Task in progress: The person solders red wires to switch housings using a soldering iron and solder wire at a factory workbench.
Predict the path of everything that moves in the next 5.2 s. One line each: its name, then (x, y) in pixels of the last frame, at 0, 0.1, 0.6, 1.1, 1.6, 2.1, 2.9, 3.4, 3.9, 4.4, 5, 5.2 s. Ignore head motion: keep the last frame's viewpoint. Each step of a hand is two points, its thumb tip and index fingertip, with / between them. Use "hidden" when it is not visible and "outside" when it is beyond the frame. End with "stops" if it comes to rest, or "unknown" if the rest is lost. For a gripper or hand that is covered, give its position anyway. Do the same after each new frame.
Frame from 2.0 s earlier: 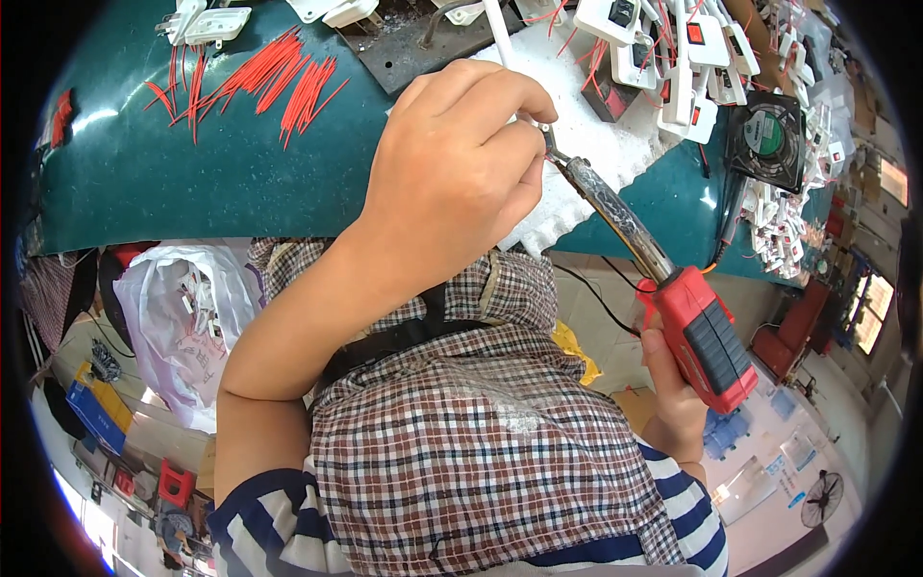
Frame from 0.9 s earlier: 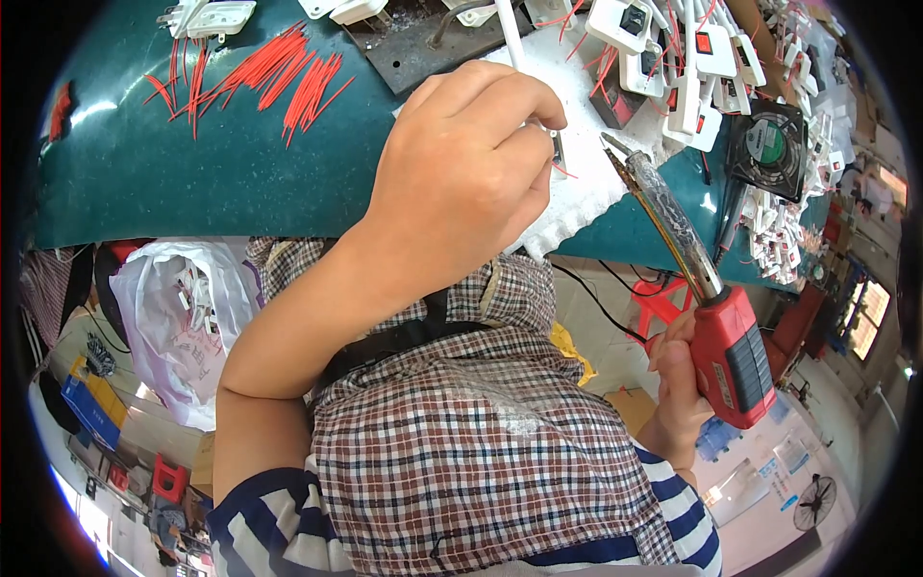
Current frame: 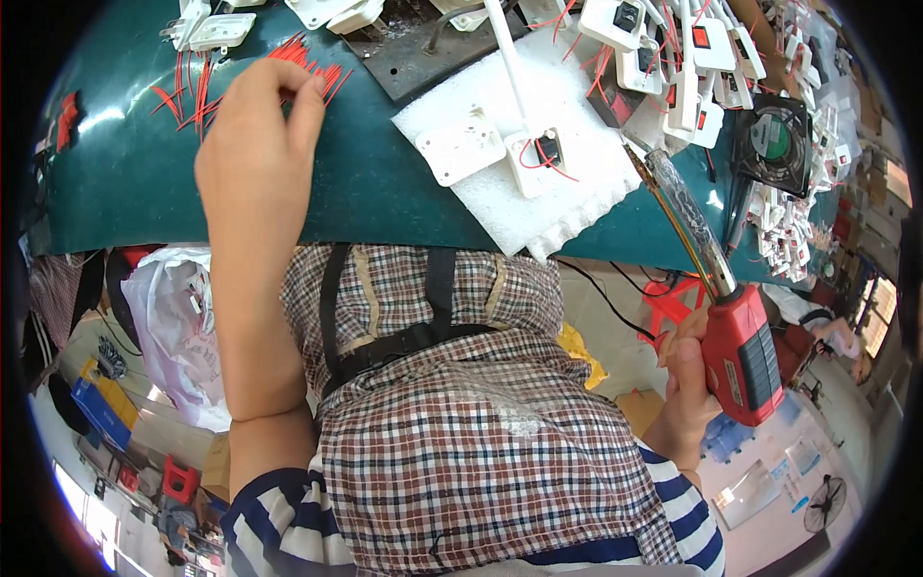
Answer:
red soldering gun: (736, 317) (734, 316) (720, 317) (698, 318) (696, 315) (700, 317) (732, 325) (776, 340) (790, 260) (706, 185) (686, 153) (727, 235)
white switch housing with tube: (537, 156) (537, 156) (537, 156) (537, 156) (537, 156) (537, 156) (537, 156) (643, 166) (565, 152) (485, 146) (406, 118) (436, 115)
short red wire: hidden (329, 83) (441, 118) (552, 170) (551, 167) (553, 170) (550, 171) (554, 177) (560, 183) (527, 185) (419, 151) (448, 136)
left hand: (318, 87)/(300, 89) (322, 83)/(302, 81) (527, 166)/(532, 163) (519, 170)/(524, 171) (532, 181)/(522, 176) (527, 178)/(527, 173) (531, 188)/(523, 177) (572, 135)/(607, 99) (551, 214)/(568, 127) (522, 194)/(497, 134) (453, 145)/(424, 108) (465, 127)/(435, 99)
right hand: (675, 340)/(685, 326) (672, 339)/(682, 326) (662, 346)/(676, 326) (637, 359)/(652, 329) (636, 355)/(654, 322) (639, 360)/(658, 325) (673, 345)/(679, 341) (721, 345)/(715, 347) (654, 230)/(726, 206) (571, 194)/(628, 163) (561, 196)/(591, 162) (612, 269)/(637, 233)

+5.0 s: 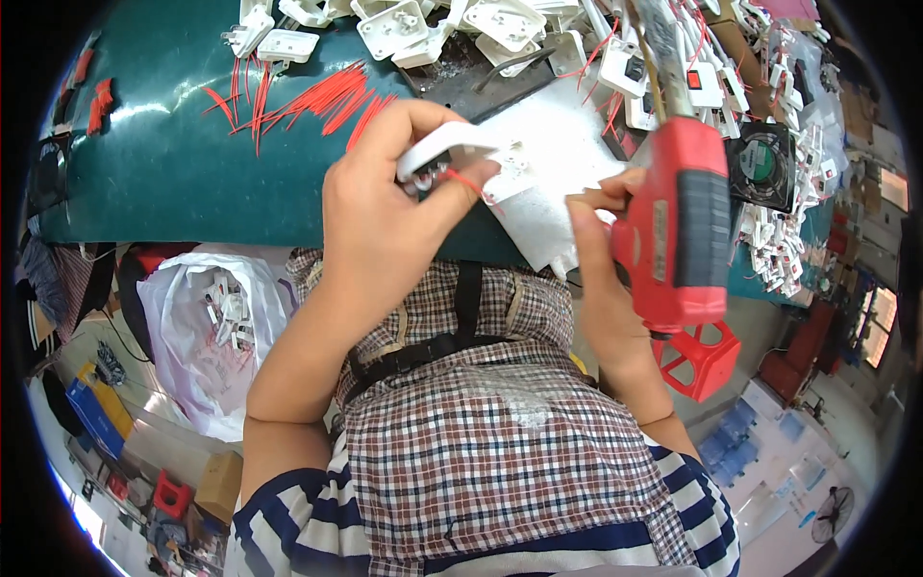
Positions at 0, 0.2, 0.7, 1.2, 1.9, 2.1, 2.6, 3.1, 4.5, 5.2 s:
red soldering gun: (678, 180) (715, 246) (662, 306) (656, 303) (661, 311) (661, 309) (662, 307) (661, 304) (642, 163) (636, 160)
white switch housing with tube: (444, 149) (466, 147) (482, 162) (490, 168) (504, 170) (506, 170) (508, 169) (504, 167) (495, 168) (471, 153)
white plastic base cover: (508, 170) (508, 170) (508, 178) (510, 184) (519, 189) (517, 190) (515, 192) (511, 189) (521, 184) (523, 164)
short red wire: (459, 177) (480, 166) (498, 175) (504, 181) hidden hidden hidden hidden hidden hidden
left hand: (487, 174)/(465, 141) (495, 160)/(470, 134) (498, 161)/(479, 135) (503, 168)/(486, 138) (502, 170)/(491, 141) (510, 175)/(494, 145) (509, 177)/(494, 146) (505, 168)/(495, 144) (498, 180)/(495, 137) (510, 186)/(505, 175)
right hand: (575, 220)/(601, 190) (619, 282)/(639, 250) (606, 344)/(615, 334) (591, 349)/(605, 328) (597, 354)/(607, 338) (600, 353)/(610, 339) (596, 357)/(609, 339) (595, 351)/(608, 335) (542, 204)/(594, 172) (546, 206)/(601, 169)

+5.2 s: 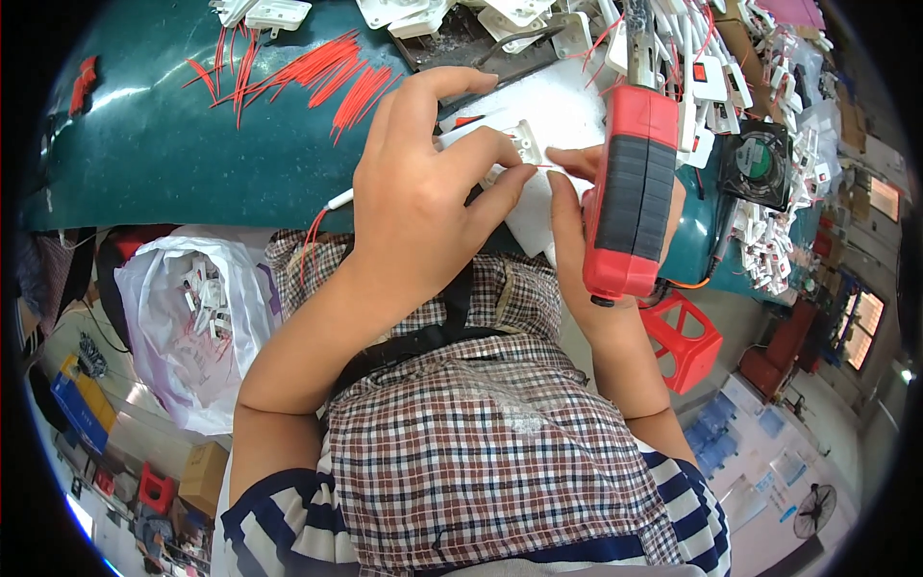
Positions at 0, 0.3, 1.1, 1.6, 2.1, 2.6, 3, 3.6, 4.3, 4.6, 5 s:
red soldering gun: (637, 147) (730, 236) (672, 284) (666, 283) (716, 303) (769, 142) (784, 138) (751, 147) (719, 180) (699, 191) (729, 256)
white switch housing with tube: (464, 131) (458, 137) (476, 134) (487, 140) (484, 137) (486, 135) (307, 102) hidden hidden hidden hidden
white plastic base cover: (521, 144) (509, 147) (522, 143) (528, 149) (525, 149) (522, 161) (368, 87) hidden hidden hidden hidden
white switch housing with tube: hidden hidden hidden hidden hidden hidden hidden hidden hidden (669, 137) (708, 172)
left hand: (504, 167)/(500, 155) (494, 168)/(482, 169) (500, 171)/(492, 176) (505, 176)/(496, 176) (502, 174)/(495, 176) (504, 184)/(530, 133) (374, 131)/(355, 53) (196, 269)/(179, 248) (681, 0)/outside outside outside
right hand: (541, 190)/(601, 154) (632, 255)/(658, 219) (636, 315)/(648, 300) (642, 325)/(660, 302) (673, 325)/(689, 314) (672, 153)/(718, 136) (695, 127)/(756, 140) (660, 129)/(719, 145) (648, 140)/(703, 165) (630, 143)/(696, 172) (630, 176)/(703, 198)

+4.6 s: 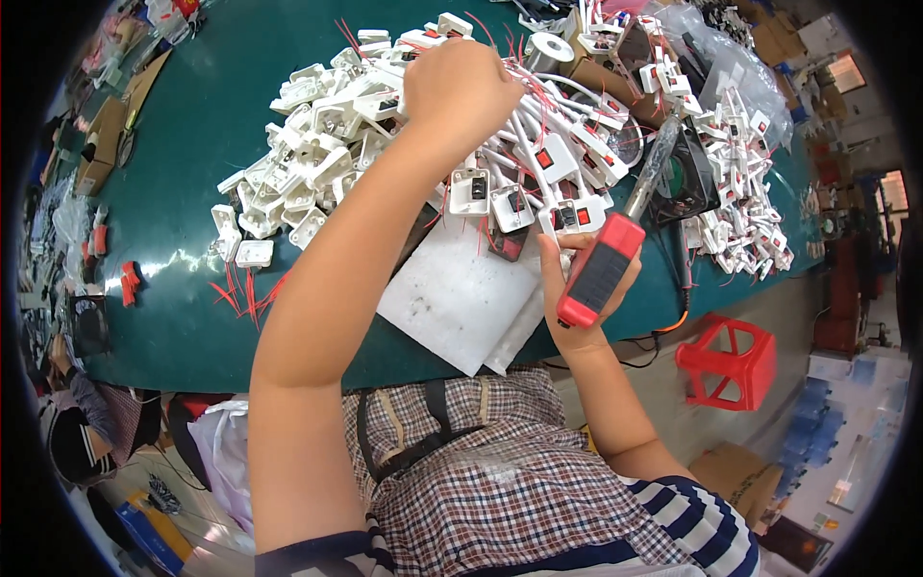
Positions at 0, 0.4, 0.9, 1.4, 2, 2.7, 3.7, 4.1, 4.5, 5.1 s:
red soldering gun: (611, 248) (654, 294) (643, 314) (577, 301) (581, 304) (617, 305) (620, 287) (580, 260) (544, 248) (535, 263)
white switch housing with tube: (562, 219) (568, 248) (531, 291) (496, 311) (501, 315) (531, 303) (521, 269) (497, 282) (486, 292) (456, 294)
left hand: (509, 93)/(484, 89) (482, 96)/(482, 107) (388, 153)/(402, 142) (387, 194)/(408, 192) (381, 192)/(409, 182) (380, 183)/(429, 187) (510, 274)/(518, 251) (493, 294)/(488, 273) (481, 298)/(474, 281) (429, 270)/(419, 266)
right hand: (539, 241)/(594, 237) (538, 274)/(597, 262) (511, 311)/(580, 288) (482, 330)/(546, 292) (486, 333)/(549, 293) (511, 327)/(568, 294) (497, 308)/(561, 278) (497, 302)/(547, 272) (491, 309)/(533, 263) (502, 303)/(521, 276)

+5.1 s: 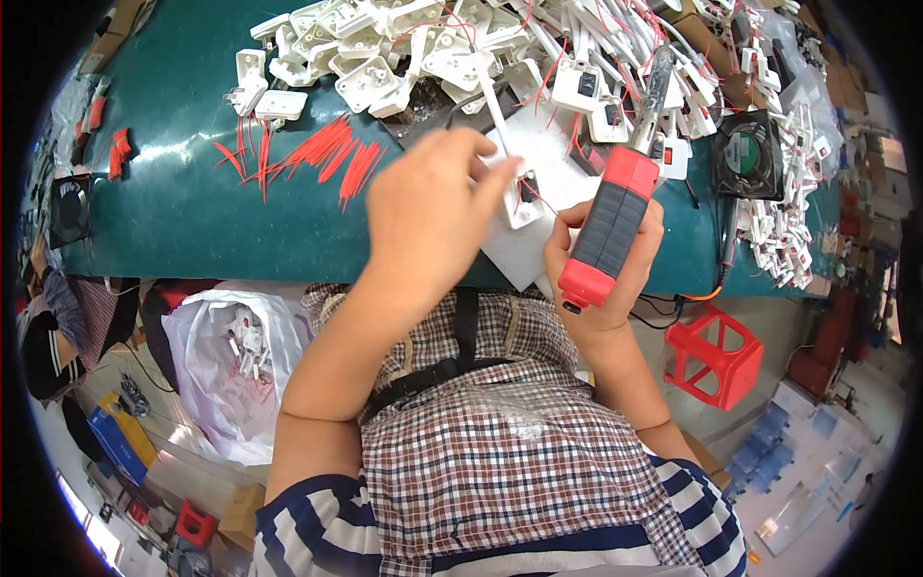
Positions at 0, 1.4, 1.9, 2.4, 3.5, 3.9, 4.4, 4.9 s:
red soldering gun: (623, 188) (646, 192) (660, 175) (734, 258) (680, 313) (677, 316) (683, 317) (708, 324)
white switch housing with tube: (522, 198) (528, 195) (529, 182) stops
left hand: (500, 162)/(486, 156) (467, 227)/(473, 182) (527, 216)/(526, 195) (520, 207)/(516, 199) (515, 199)/(521, 196) stops
right hand: (567, 222)/(612, 195) (550, 231)/(608, 200) (544, 214)/(618, 174) (653, 296)/(684, 252) (634, 346)/(647, 316) (629, 346)/(645, 323) (635, 346)/(648, 324) (644, 355)/(658, 332)

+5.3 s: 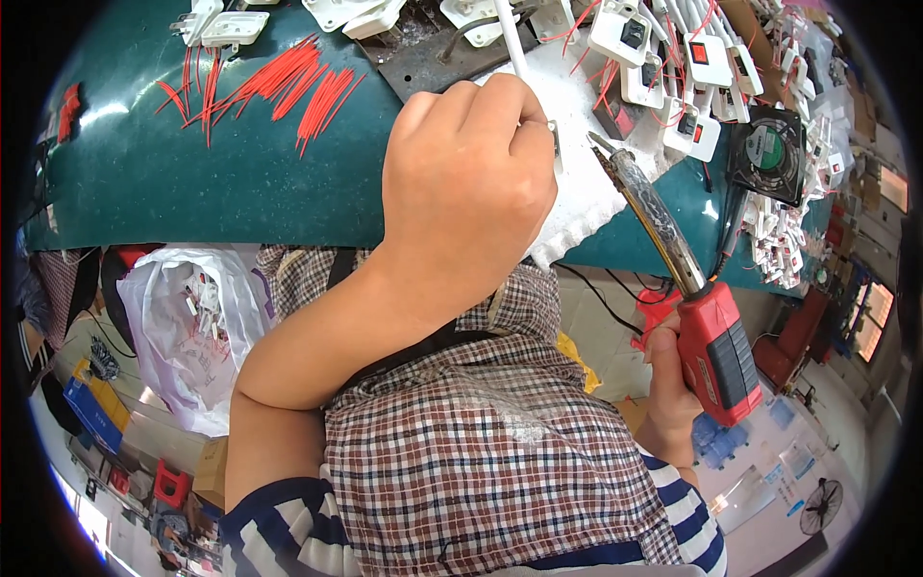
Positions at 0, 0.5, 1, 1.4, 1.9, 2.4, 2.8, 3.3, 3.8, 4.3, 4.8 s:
red soldering gun: (710, 316) (708, 314) (708, 314) (702, 313) (688, 311) (687, 311) (690, 314) (686, 308) (712, 317) (723, 310) (767, 278)
white switch housing with tube: (555, 138) (555, 138) (555, 138) (555, 138) (555, 138) (555, 138) (555, 138) (555, 138) (555, 138) (559, 158) (702, 60)
short red wire: hidden hidden (364, 90) (542, 152) (546, 154) (546, 153) (549, 156) (546, 150) (547, 155) hidden hidden
left hand: (519, 149)/(528, 147) (364, 109)/(349, 99) (355, 117)/(338, 111) (520, 164)/(518, 162) (515, 161)/(517, 163) (514, 161)/(516, 163) (519, 167)/(523, 164) (520, 162)/(520, 160) (524, 171)/(518, 171) (531, 130)/(547, 121) (617, 116)/(668, 23)
right hand: (640, 339)/(661, 313) (660, 327)/(668, 325) (661, 328)/(665, 324) (653, 336)/(663, 318) (629, 339)/(649, 309) (627, 339)/(646, 308) (629, 341)/(650, 311) (635, 331)/(654, 300) (663, 331)/(670, 326) (677, 313)/(685, 308) (711, 270)/(717, 260)

